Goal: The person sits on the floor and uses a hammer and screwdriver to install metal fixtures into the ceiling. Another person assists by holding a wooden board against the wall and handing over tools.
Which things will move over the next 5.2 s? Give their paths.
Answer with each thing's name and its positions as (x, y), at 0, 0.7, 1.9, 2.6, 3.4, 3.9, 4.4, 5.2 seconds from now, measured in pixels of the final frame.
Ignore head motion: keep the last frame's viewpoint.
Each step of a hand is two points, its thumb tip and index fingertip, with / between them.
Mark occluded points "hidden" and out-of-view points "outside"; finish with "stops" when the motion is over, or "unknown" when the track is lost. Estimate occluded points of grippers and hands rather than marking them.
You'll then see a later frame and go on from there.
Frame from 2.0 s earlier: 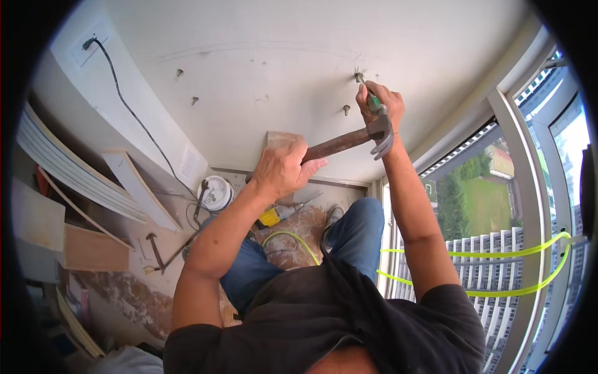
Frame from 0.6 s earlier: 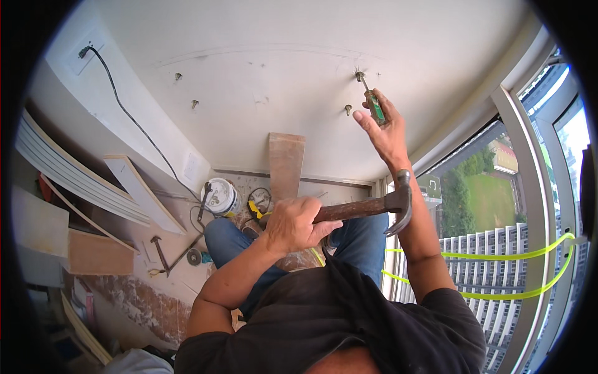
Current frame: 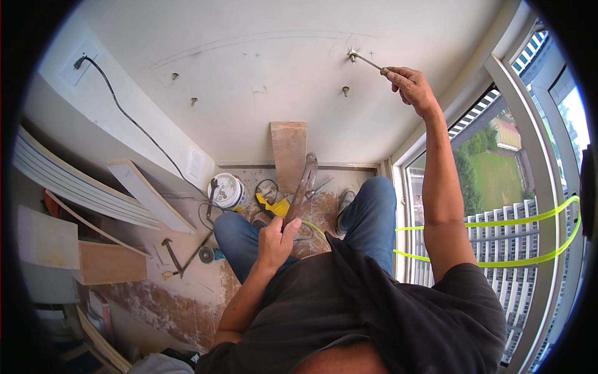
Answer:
claw hammer with brown wooden handle: (301, 194) (312, 201) (380, 177) (377, 157) (355, 145) (355, 162) (353, 175) (354, 165)
green-handled screwdriver: (383, 70) (375, 78) (369, 71) (364, 70) (360, 70) (387, 80) (376, 72) (372, 70)
left hand: (297, 221)/(287, 231) (308, 227)/(296, 236) (359, 177)/(336, 157) (361, 171)/(337, 156) (345, 164)/(322, 156) (344, 184)/(322, 183) (344, 195)/(322, 192) (343, 188)/(320, 181)
right hand: (387, 74)/(383, 75) (381, 78)/(374, 84) (368, 60)/(356, 70) (363, 58)/(357, 68) (361, 57)/(359, 67) (386, 69)/(373, 76) (371, 60)/(365, 68) (363, 57)/(365, 66)

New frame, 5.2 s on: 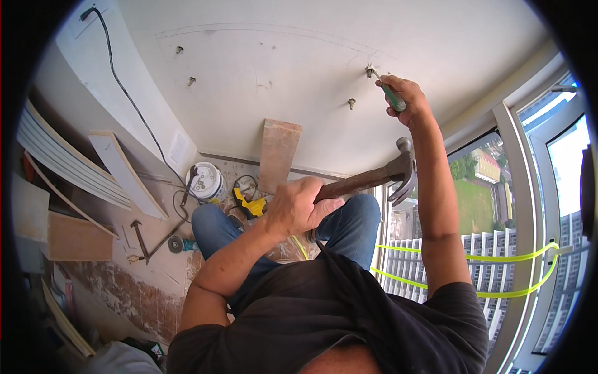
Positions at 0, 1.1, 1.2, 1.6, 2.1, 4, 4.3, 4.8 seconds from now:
claw hammer with brown wooden handle: (355, 183) (388, 197) (365, 156) (302, 150) (308, 136) (261, 118) (353, 41) (359, 44)
green-handled screwdriver: (387, 90) (387, 78) (387, 80) (359, 78) (395, 62) (380, 63) stops
left hand: (341, 204)/(318, 193) (370, 195)/(344, 168) (351, 182)/(330, 168) (305, 177)/(293, 186) (309, 163)/(298, 174) (372, 27)/(332, 40) (363, 40)/(323, 49) (370, 64)/(329, 70)
right hand: (382, 76)/(381, 84) (383, 66)/(379, 71) (389, 66)/(383, 64) (352, 76)/(365, 69) (395, 53)/(396, 62) (381, 50)/(390, 54) (378, 47)/(386, 51) (381, 53)/(390, 58)

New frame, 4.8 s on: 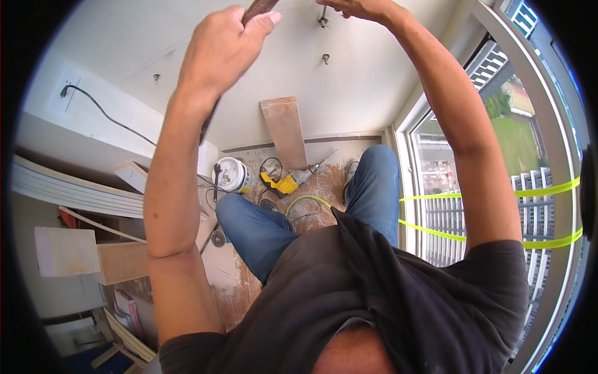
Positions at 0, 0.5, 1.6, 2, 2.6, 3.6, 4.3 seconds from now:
claw hammer with brown wooden handle: (259, 8) (282, 137) (428, 23) (439, 32) (513, 74) (423, 21) (443, 42)
green-handled screwdriver: (324, 9) (369, 32) (361, 26) (367, 27) hidden (361, 25) hidden
left hand: (276, 19)/(250, 43) (291, 149)/(295, 164) (415, 7)/(414, 0) (427, 13)/(433, 9) (482, 47)/(481, 37) (401, 8)/outside (410, 30)/(410, 14)
right hand: (319, 1)/(333, 1) (369, 27)/(367, 28) (359, 26)/(357, 27) (362, 26)/(360, 28) (360, 29)/(362, 28) (356, 25)/(356, 23) (358, 28)/(356, 27)

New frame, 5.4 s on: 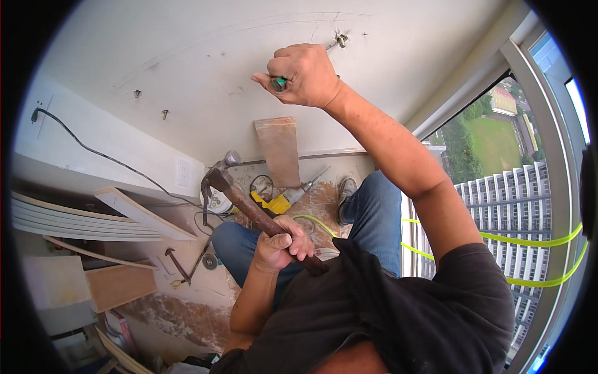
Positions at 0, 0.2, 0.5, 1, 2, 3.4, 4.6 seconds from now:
claw hammer with brown wooden handle: (254, 212) (260, 202) (256, 207) (237, 180) (262, 121) (241, 102) (224, 209)
green-handled screwdriver: (282, 82) (283, 73) (283, 67) (286, 66) (284, 47) (282, 19) (250, 112)
left hand: (282, 240)/(298, 233) (292, 235)/(306, 226) (298, 240)/(311, 227) (293, 174)/(284, 169) (298, 148)/(291, 154) (264, 133)/(258, 138) (246, 232)/(239, 236)
right hand: (256, 77)/(287, 79) (258, 70)/(286, 72) (258, 65)/(288, 66) (259, 59)/(288, 64) (258, 38)/(283, 46) (261, 15)/(283, 25) (231, 99)/(258, 102)

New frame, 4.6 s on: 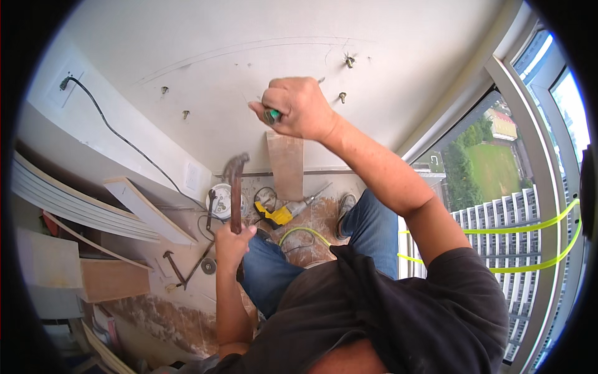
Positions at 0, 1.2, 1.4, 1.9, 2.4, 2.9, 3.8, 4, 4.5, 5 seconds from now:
claw hammer with brown wooden handle: (235, 206) (245, 233) (244, 232) (246, 232) (245, 233) stops
green-handled screwdriver: (275, 114) (349, 93) (348, 93) (351, 92) (349, 92) (382, 180) (384, 181) (384, 182) (384, 181) (380, 142)
left hand: (253, 230)/(246, 233) (259, 251)/(252, 254) (259, 251)/(252, 254) (259, 250)/(253, 254) stops
right hand: (259, 102)/(282, 106) (349, 62)/(347, 65) (347, 60)/(348, 64) (352, 60)/(348, 63) (349, 60)/(347, 64) (372, 172)/(374, 171) (373, 174)/(375, 174) (372, 175)/(375, 175) (372, 174)/(377, 174) (369, 141)/(371, 142)

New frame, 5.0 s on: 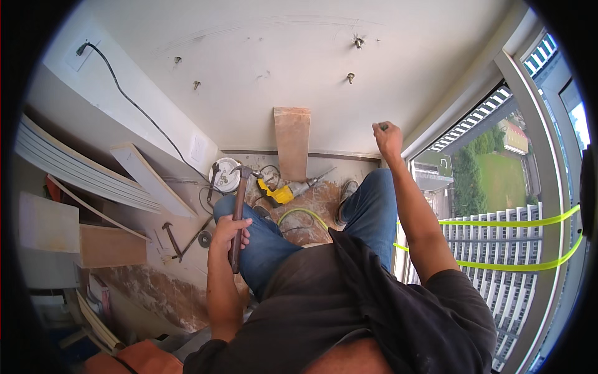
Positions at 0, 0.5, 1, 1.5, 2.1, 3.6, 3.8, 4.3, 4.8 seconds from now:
claw hammer with brown wooden handle: (238, 208) (238, 209) (239, 207) (240, 207) (240, 208) (239, 208) (252, 204) (303, 184) (337, 196)
green-handled screwdriver: (384, 128) (357, 108) (354, 102) (355, 106) (397, 167) (359, 105) stops
left hand: (250, 221)/(245, 224) (251, 221)/(246, 224) (250, 221)/(247, 224) (251, 220)/(247, 224) (252, 219)/(246, 223) (251, 220)/(245, 223) (265, 216)/(259, 220) (302, 203)/(291, 193) (325, 206)/(310, 187)
right hand: (372, 126)/(375, 128) (353, 81)/(350, 84) (355, 78)/(352, 78) (354, 80)/(351, 83) (384, 160)/(392, 163) (360, 103)/(354, 106) (358, 100)/(352, 103) stops

